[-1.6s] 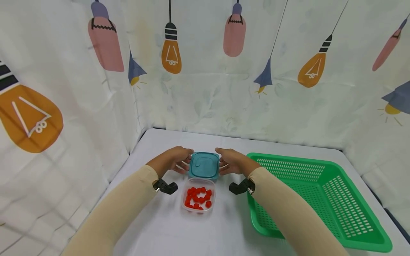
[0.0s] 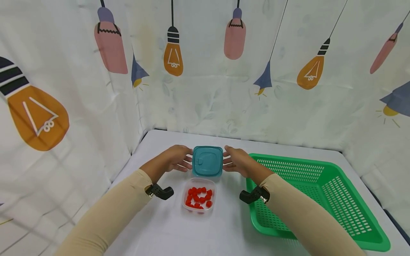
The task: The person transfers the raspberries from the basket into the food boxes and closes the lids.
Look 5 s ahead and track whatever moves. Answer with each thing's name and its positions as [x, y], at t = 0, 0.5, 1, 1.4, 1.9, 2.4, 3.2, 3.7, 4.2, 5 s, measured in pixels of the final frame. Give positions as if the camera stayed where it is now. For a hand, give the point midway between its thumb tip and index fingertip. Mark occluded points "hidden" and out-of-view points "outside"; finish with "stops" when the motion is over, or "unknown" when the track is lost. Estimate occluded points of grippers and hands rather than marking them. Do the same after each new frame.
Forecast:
teal square plastic lid: [208, 161] [208, 161] [208, 162] [207, 163] [207, 163] [206, 165] [203, 171] [202, 177] [201, 182] [199, 191]
left hand: [185, 153] [185, 157] [185, 156] [185, 156] [186, 162] [184, 163] [181, 170] [180, 166] [177, 168] [177, 178]
right hand: [218, 152] [218, 154] [217, 157] [216, 159] [216, 161] [214, 165] [212, 174] [212, 171] [211, 172] [209, 181]

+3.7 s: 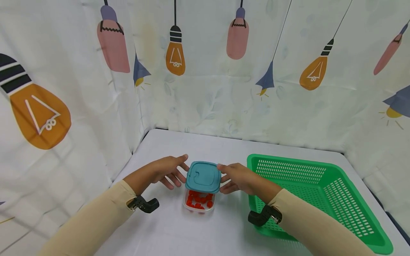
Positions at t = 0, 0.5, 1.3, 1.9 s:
teal square plastic lid: [204, 177] [202, 182] [200, 191] hidden
left hand: [181, 166] [179, 168] [178, 178] unknown
right hand: [213, 171] [213, 172] [211, 181] unknown

